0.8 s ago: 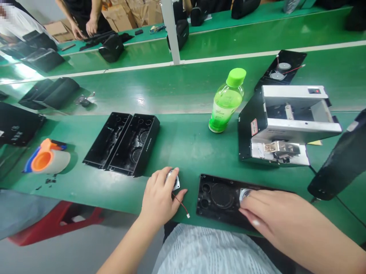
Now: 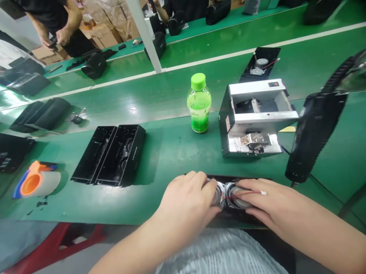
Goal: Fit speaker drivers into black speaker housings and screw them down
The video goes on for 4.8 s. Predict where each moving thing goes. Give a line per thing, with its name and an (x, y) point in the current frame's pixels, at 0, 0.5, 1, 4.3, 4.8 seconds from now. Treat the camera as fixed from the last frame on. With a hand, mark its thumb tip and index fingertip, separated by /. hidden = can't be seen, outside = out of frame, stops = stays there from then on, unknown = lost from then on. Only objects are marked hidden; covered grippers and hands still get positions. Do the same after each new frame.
round speaker driver with wires: (236, 196) (236, 194) (237, 194) (246, 196) (245, 196)
left hand: (215, 210)/(214, 189) (211, 212)/(208, 186) (204, 200)/(211, 186) (245, 207)/(239, 193) (242, 206)/(238, 195)

